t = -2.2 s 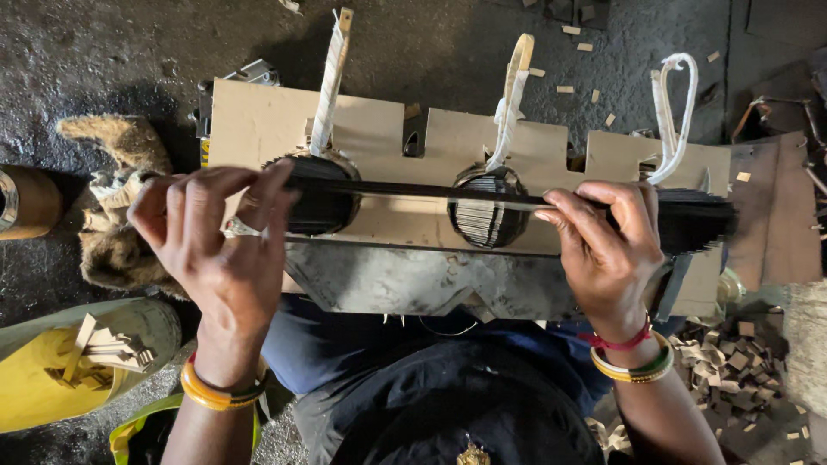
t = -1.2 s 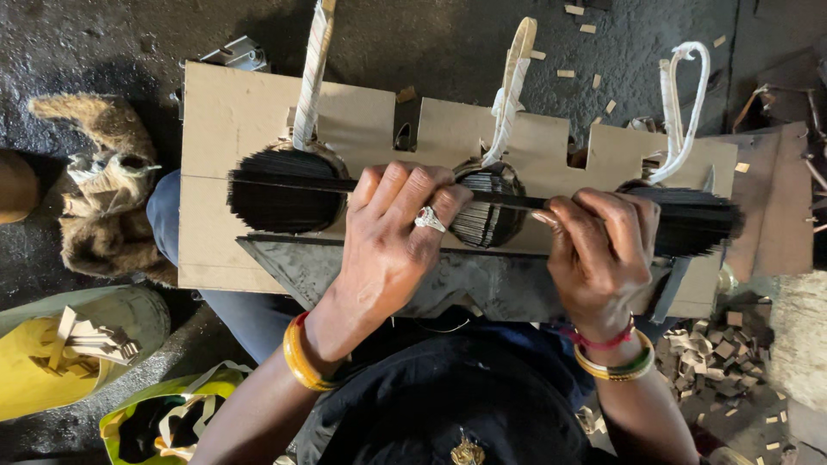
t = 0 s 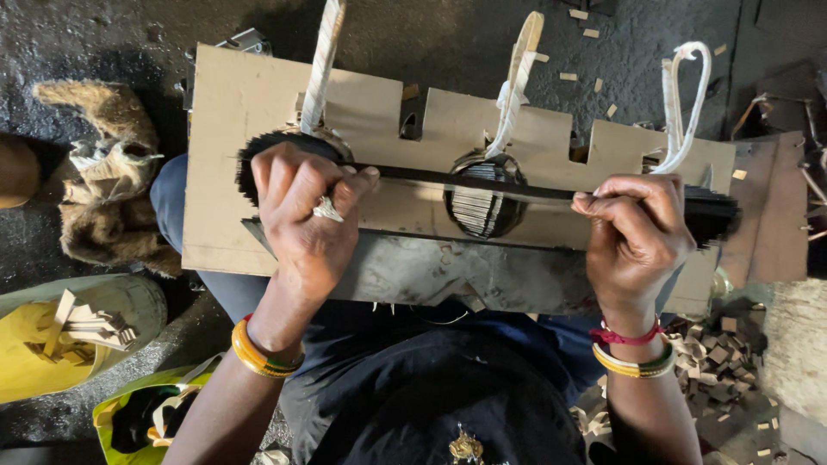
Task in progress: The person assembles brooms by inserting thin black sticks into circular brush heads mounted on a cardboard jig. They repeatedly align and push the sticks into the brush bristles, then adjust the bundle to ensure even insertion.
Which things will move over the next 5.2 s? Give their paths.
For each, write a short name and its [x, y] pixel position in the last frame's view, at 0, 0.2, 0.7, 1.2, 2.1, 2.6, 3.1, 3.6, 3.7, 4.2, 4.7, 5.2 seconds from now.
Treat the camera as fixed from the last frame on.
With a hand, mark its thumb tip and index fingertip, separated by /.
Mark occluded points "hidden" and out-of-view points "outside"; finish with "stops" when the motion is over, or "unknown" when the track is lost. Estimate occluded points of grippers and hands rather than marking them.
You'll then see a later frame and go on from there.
thin notched metal sheet: [459, 269] [459, 269] [459, 269] [460, 272] [465, 265] [497, 227] [513, 203] [511, 189] [494, 191] [481, 192] [483, 191] [487, 195]
left hand: [371, 178]/[375, 179] [371, 188]/[373, 181] [358, 183]/[359, 190] [445, 301]/[437, 225] [404, 290]/[436, 263] [473, 232]/[504, 208] [508, 212]/[551, 182] [483, 205]/[508, 172] [477, 200]/[490, 174] [445, 193]/[449, 181] [439, 197]/[451, 180] [373, 185]/[383, 176]
right hand: [579, 194]/[585, 209] [577, 194]/[581, 209] [570, 209]/[565, 206] [488, 302]/[502, 241] [549, 301]/[548, 278] [731, 209]/[715, 207] [748, 220]/[739, 212] [750, 227]/[733, 207] [730, 226]/[714, 214] [733, 239]/[714, 224] [732, 224]/[714, 214] [593, 228]/[568, 190]

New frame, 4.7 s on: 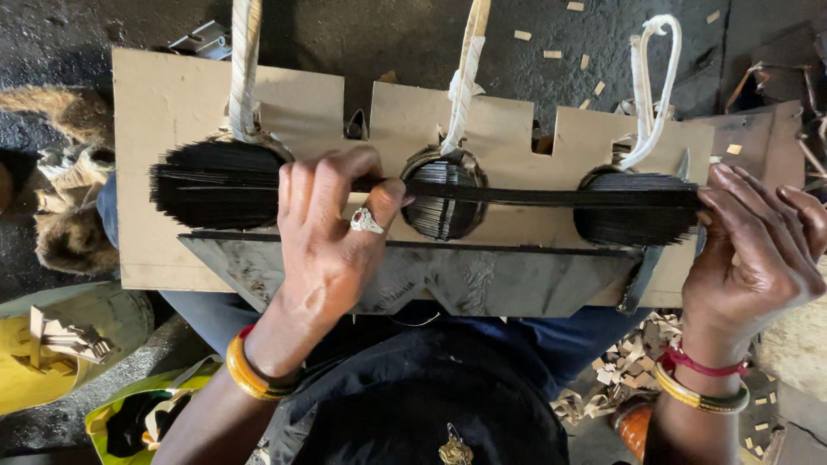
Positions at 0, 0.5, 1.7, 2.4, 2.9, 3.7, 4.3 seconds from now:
left hand: [387, 203]/[392, 187] [314, 195]/[317, 186] [291, 202]/[299, 192] [294, 196]/[300, 186] [296, 204]/[304, 207] [310, 232]/[283, 177] [272, 211]/[272, 170]
right hand: [722, 214]/[701, 204] [563, 226]/[529, 189] [532, 211]/[487, 190] [552, 213]/[569, 97] [509, 208]/[475, 172] [487, 221]/[499, 151] [506, 200]/[465, 166]

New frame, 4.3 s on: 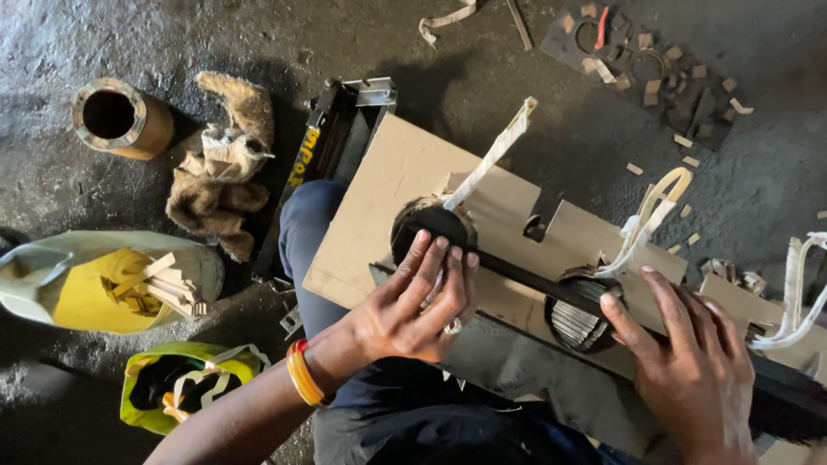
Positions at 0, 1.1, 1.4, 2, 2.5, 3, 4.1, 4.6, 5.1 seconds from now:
thin notched metal sheet: [543, 375] [554, 376] [556, 376] [547, 385] [601, 344] [611, 339] [594, 327] stops
left hand: [450, 284]/[467, 252] [523, 393]/[537, 339] [523, 399]/[533, 343] [487, 391]/[516, 396] [395, 228]/[392, 234] [392, 219]/[395, 227] [395, 238]/[387, 228] stops
right hand: [621, 330]/[603, 292] [563, 407]/[595, 361] [551, 408]/[600, 360] [596, 427]/[601, 403] [623, 384]/[635, 367] [626, 356]/[643, 351] [614, 356]/[638, 363] [612, 344]/[634, 351] [614, 343]/[639, 345]

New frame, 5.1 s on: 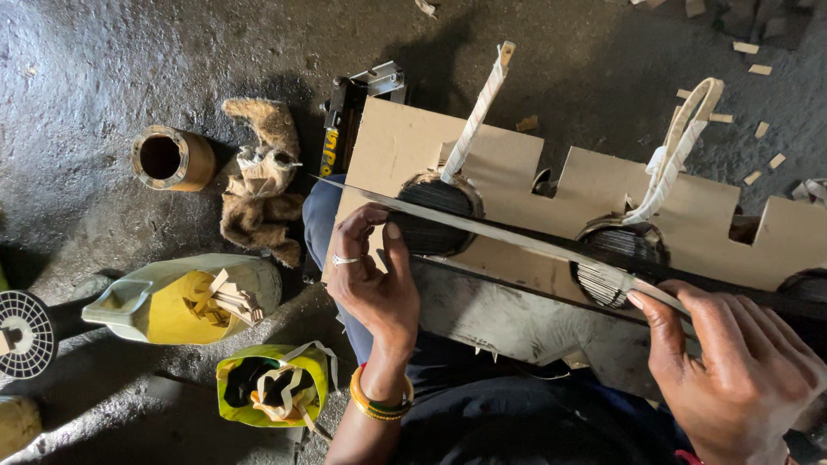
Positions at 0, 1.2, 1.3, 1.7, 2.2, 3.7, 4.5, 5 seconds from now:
left hand: [387, 225]/[377, 215] [387, 228]/[377, 214] [386, 229]/[378, 213] [390, 234]/[379, 213] [393, 232]/[381, 218] [416, 216]/[407, 223] [423, 221]/[412, 225] [428, 221]/[415, 227]
right hand: [646, 293]/[676, 291] [636, 300]/[660, 299] [642, 307]/[662, 300] [643, 304]/[671, 300] [639, 314]/[663, 313] [712, 287]/[726, 285] [725, 288]/[727, 295] [721, 283]/[728, 291]

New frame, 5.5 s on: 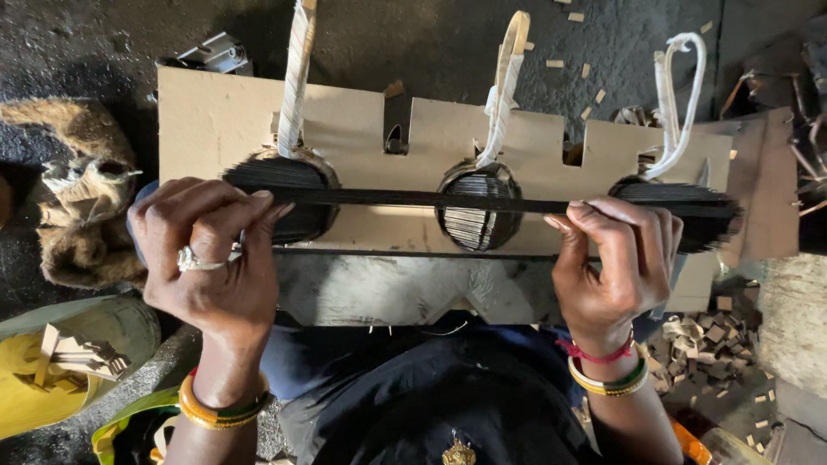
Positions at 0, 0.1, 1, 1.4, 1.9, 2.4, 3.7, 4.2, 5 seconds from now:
left hand: [269, 201]/[263, 205] [271, 198]/[263, 208] [437, 217]/[451, 194] [433, 223]/[448, 197] [311, 207]/[307, 206] [330, 213]/[339, 201] [363, 250]/[362, 229] [441, 316]/[429, 252] [432, 326]/[431, 260]
right hand: [555, 205]/[578, 213] [556, 206]/[577, 214] [574, 204]/[587, 217] [560, 206]/[579, 218] [576, 205]/[582, 215] [579, 203]/[587, 219] [566, 238]/[576, 233] [486, 313]/[503, 256] [475, 314]/[517, 273]

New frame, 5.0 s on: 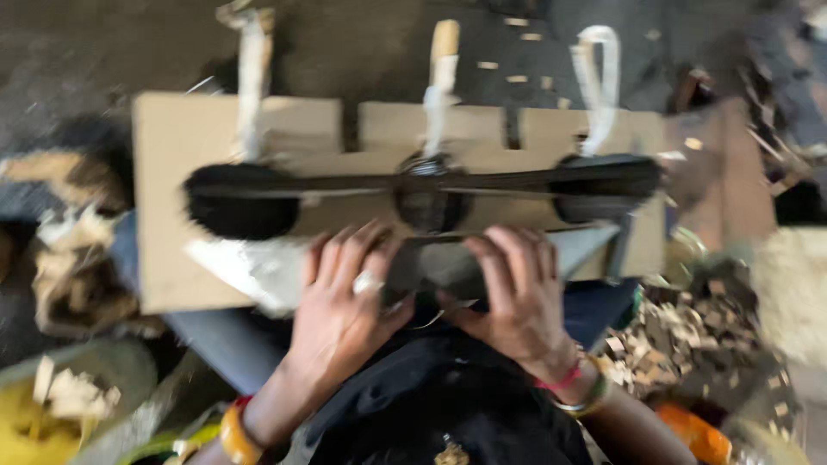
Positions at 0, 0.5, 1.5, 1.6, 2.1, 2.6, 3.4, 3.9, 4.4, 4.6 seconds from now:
thin notched metal sheet: [424, 265] [400, 271] [431, 219] [433, 221] [423, 198] [436, 253] [427, 204] [429, 207] [430, 215] [432, 199]
left hand: [405, 305]/[393, 238] [383, 286]/[408, 267] [460, 210]/[470, 188] [460, 210]/[474, 187] [466, 199]/[472, 176] [468, 255]/[478, 243] [429, 216]/[431, 167] [425, 208]/[426, 180] [429, 215]/[431, 192] [422, 218]/[421, 188]
right hand: [443, 289]/[473, 242] [603, 249]/[588, 250] [683, 180]/[675, 177] [687, 180]/[673, 177] [684, 173]/[675, 167] [674, 193]/[676, 189] [702, 198]/[698, 187] [690, 200]/[692, 188] [697, 190]/[688, 188] [696, 194]/[689, 191]

